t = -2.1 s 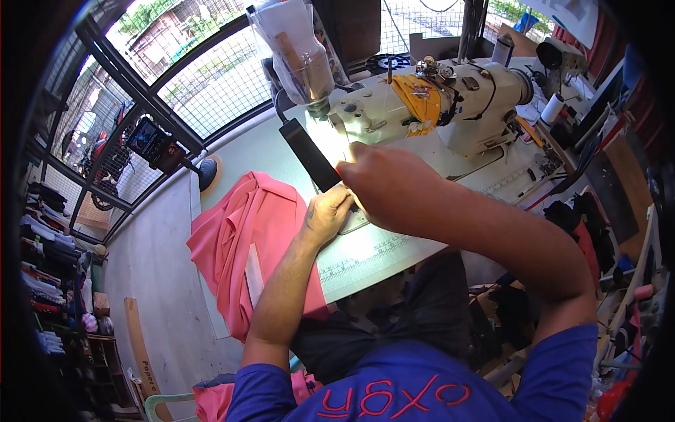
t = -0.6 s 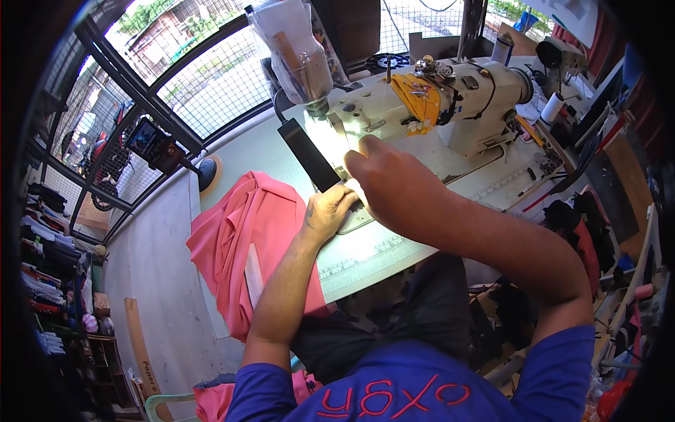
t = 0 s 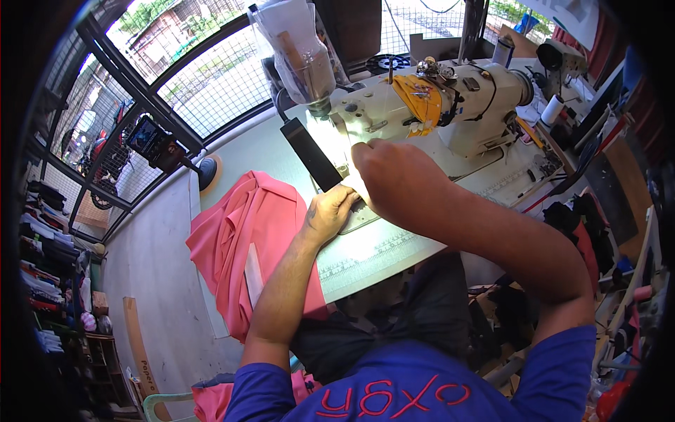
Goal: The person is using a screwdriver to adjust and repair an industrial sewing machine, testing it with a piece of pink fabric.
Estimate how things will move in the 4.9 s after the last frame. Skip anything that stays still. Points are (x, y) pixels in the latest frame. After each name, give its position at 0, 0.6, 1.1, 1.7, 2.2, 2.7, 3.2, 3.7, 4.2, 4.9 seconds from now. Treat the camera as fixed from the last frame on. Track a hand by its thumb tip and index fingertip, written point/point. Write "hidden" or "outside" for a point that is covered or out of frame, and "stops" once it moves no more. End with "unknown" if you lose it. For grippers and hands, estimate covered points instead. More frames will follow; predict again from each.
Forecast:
yellow and black screwdriver: hidden hidden hidden hidden hidden (360, 177) (360, 185) (365, 186) (398, 198) (391, 192)
left hand: (355, 197)/(355, 194) (354, 198)/(355, 194) (356, 199)/(357, 196) (354, 200)/(355, 197) (356, 202)/(356, 197) (358, 199)/(359, 194) (337, 194)/(343, 190) (332, 190)/(338, 184) (382, 198)/(405, 205) (372, 191)/(390, 198)
right hand: (378, 183)/(371, 168) (375, 192)/(366, 171) (374, 187)/(367, 167) (378, 182)/(375, 168) (380, 185)/(376, 165) (380, 182)/(381, 164) (386, 175)/(394, 159) (389, 187)/(400, 170) (414, 198)/(421, 182) (424, 193)/(404, 173)

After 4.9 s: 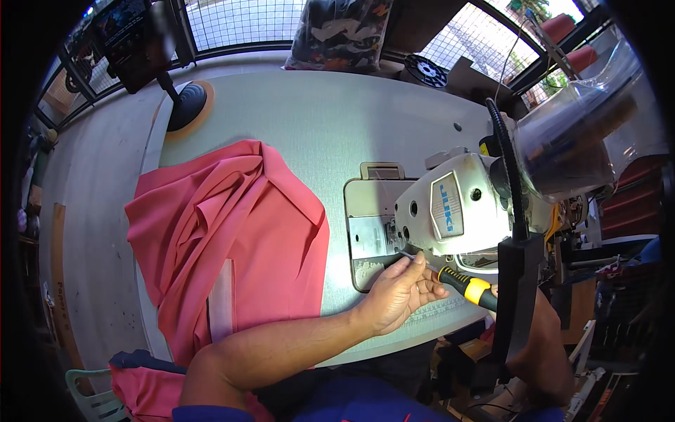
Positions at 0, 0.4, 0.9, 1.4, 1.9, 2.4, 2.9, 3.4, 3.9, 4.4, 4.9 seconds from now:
right hand: (503, 314)/(502, 289) (505, 314)/(501, 287) (487, 317)/(495, 295) (484, 317)/(496, 297) (488, 320)/(494, 290) (501, 318)/(499, 285) (493, 314)/(492, 286) (495, 316)/(492, 279) (491, 319)/(490, 287) (482, 313)/(485, 284) (475, 306)/(492, 294)

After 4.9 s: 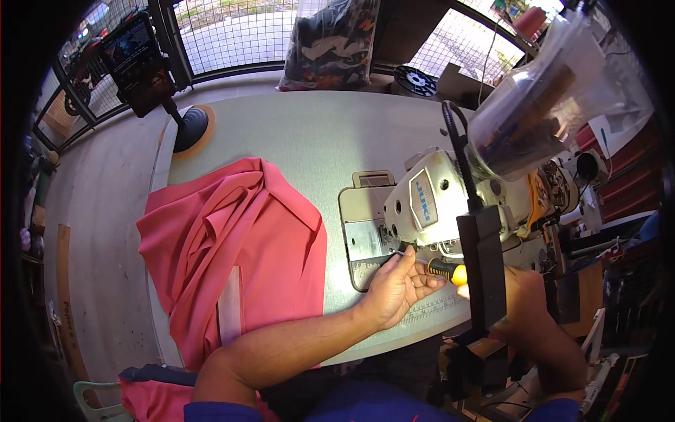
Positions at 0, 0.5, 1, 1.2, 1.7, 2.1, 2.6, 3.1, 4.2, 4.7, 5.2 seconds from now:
yellow and black screwdriver: (443, 270) (464, 313) (424, 360) (392, 355) (282, 101) hidden hidden hidden hidden hidden hidden
left hand: (411, 246)/(427, 260) (422, 286)/(425, 303) (374, 359)/(394, 343) (343, 353)/(349, 345) (312, 164)/(317, 165) (351, 190)/(354, 172) (347, 169)/(349, 158) (351, 110)/(360, 108) (356, 104)/(376, 102) (360, 111)/(389, 109) (365, 111)/(382, 103)
right hand: (469, 294)/(484, 281) (489, 334)/(495, 326) (454, 380)/(464, 351) (436, 378)/(446, 346) (432, 233)/(432, 226) (383, 203)/(379, 192) (384, 216)/(375, 206) (377, 211)/(370, 201) (408, 228)/(400, 218) stops

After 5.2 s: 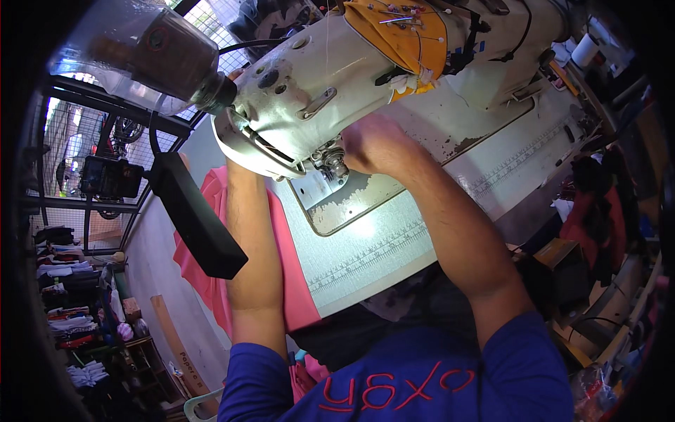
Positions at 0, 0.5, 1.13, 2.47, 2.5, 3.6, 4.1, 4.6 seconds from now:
left hand: (227, 93)/(243, 73) (222, 105)/(241, 83) (229, 94)/(252, 82) (235, 89)/(250, 77) (237, 93)/(251, 84) (234, 87)/(239, 55) (250, 100)/(247, 68) (243, 110)/(243, 70)
right hand: (354, 151)/(351, 141) (351, 151)/(349, 143) (352, 149)/(355, 145) (340, 152)/(330, 147) (339, 152)/(329, 147) (341, 155)/(339, 151) (342, 153)/(337, 147) (343, 151)/(336, 146)

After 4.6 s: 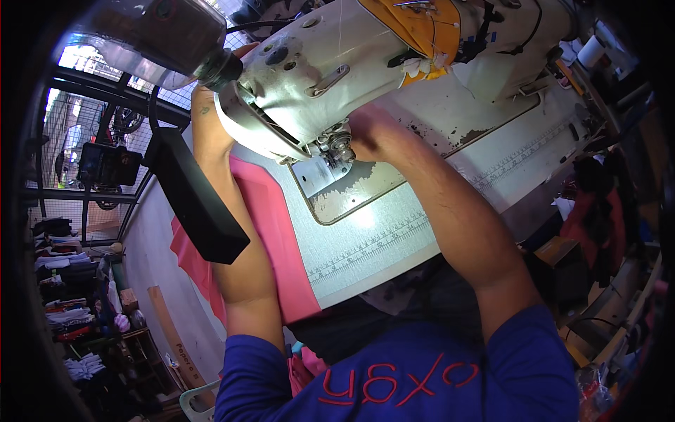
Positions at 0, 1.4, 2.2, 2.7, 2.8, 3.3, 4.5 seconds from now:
left hand: (249, 91)/(251, 52) (260, 83)/(257, 46) (191, 71)/(194, 67) (185, 77)/(189, 68) (184, 78)/(187, 70) (205, 79)/(214, 65) (229, 74)/(250, 49)
right hand: (348, 138)/(342, 133) (348, 142)/(344, 138) (345, 145)/(344, 140) (345, 147)/(345, 140) (348, 143)/(346, 139) (343, 141)/(340, 142) (333, 132)/(329, 131)

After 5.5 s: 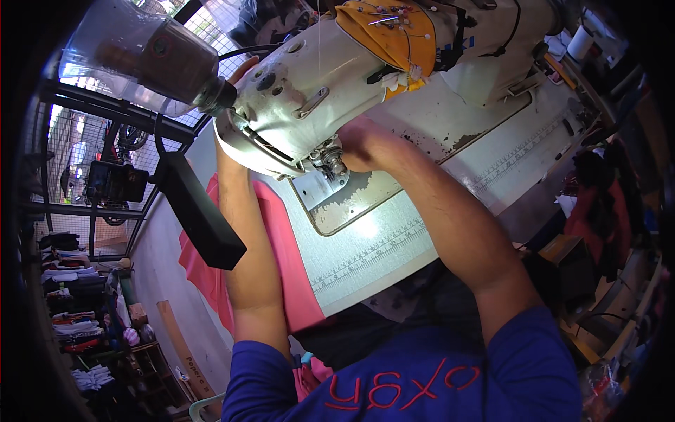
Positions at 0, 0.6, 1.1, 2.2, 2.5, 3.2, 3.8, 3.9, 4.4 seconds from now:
yellow and black screwdriver: hidden hidden hidden (220, 109) (219, 112) (220, 114) (229, 115) (231, 115) (240, 116)
left hand: (242, 84)/(253, 62) (202, 97)/(208, 89) (217, 96)/(217, 92) (203, 146)/(193, 130) (204, 147)/(200, 132) (217, 133)/(213, 118) (235, 115)/(229, 99) (227, 114)/(221, 102) (218, 98)/(220, 87)
right hand: (335, 151)/(330, 153) (338, 162)/(336, 158) (345, 158)/(341, 155) (328, 163)/(322, 163) (328, 162)/(321, 162) (327, 164)/(325, 162) (342, 166)/(346, 164) (349, 167)/(356, 165) (352, 166)/(341, 143)

